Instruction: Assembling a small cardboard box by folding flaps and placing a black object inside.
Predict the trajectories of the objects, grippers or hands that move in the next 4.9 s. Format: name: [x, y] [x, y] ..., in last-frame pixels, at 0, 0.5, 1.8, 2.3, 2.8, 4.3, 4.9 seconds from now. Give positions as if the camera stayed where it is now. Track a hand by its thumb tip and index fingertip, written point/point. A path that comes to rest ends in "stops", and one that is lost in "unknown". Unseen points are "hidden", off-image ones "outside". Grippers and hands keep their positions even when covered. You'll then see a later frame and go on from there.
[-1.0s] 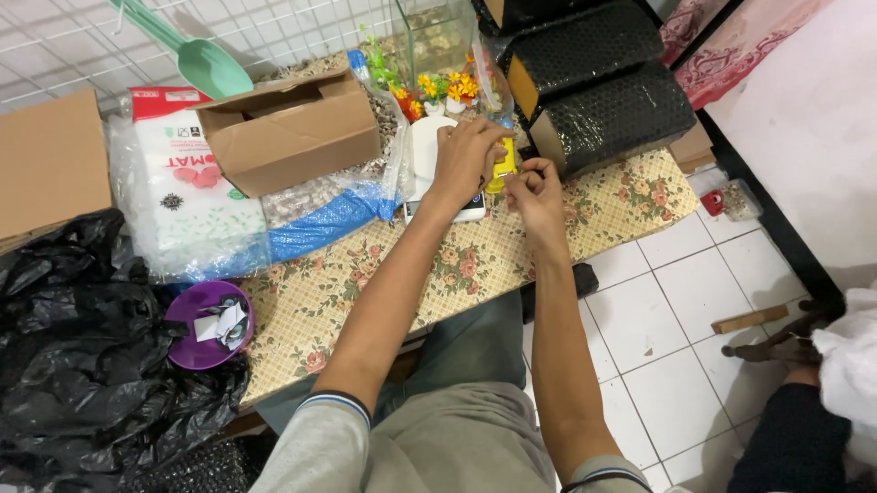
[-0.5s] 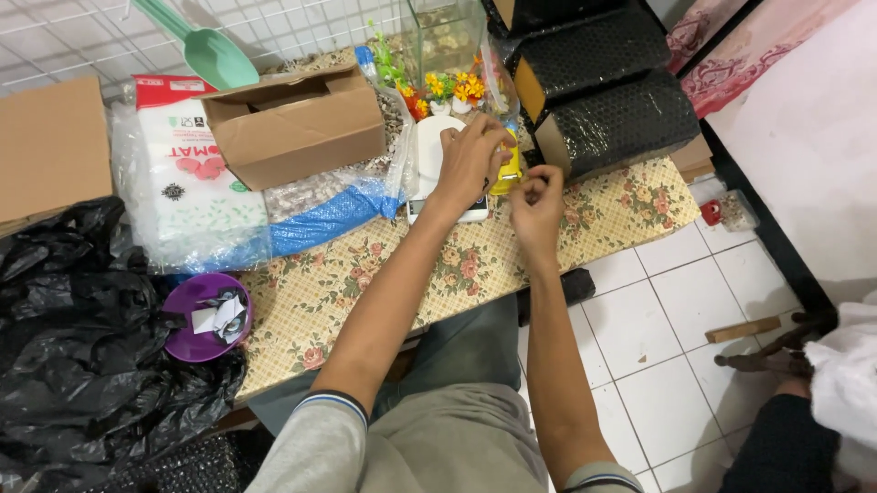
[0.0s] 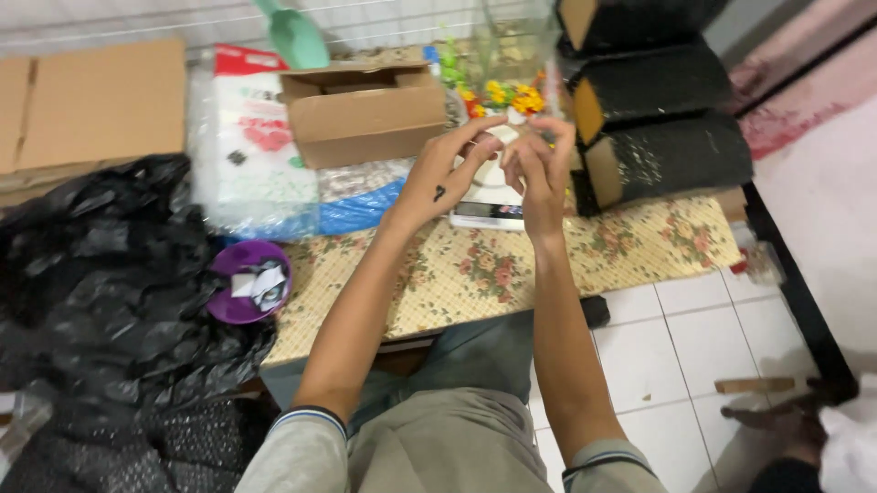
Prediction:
strip of clear tape: [503, 147] [379, 148] hidden hidden hidden hidden hidden
left hand: [494, 142]/[507, 122] [376, 151]/[355, 102] [293, 73]/[317, 72] [279, 118]/[259, 80] [342, 105]/[318, 85] [332, 118]/[337, 125] [324, 121]/[332, 112]
right hand: [527, 144]/[535, 123] [397, 133]/[393, 101] [413, 101]/[445, 61] [399, 116]/[433, 66] [395, 117]/[428, 73] [346, 113]/[349, 121] [357, 123]/[357, 127]

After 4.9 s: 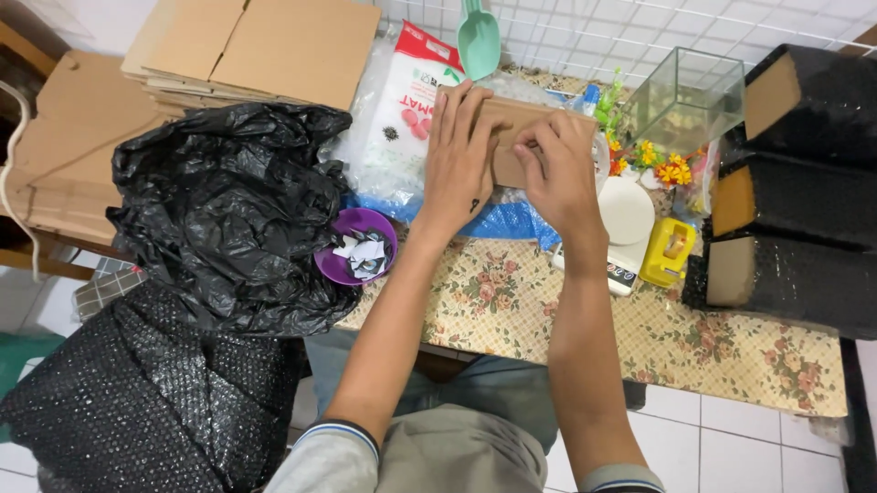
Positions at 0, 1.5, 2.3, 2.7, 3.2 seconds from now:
small brown cardboard box: [521, 141] [518, 135] [520, 139] [520, 139] [514, 123]
left hand: [493, 134]/[504, 128] [501, 139]/[507, 112] [487, 137]/[508, 111] [490, 139]/[508, 112] [499, 147]/[491, 109]
right hand: [521, 146]/[519, 149] [511, 137]/[533, 119] [514, 140]/[533, 122] [521, 131]/[536, 132] [513, 135]/[520, 121]

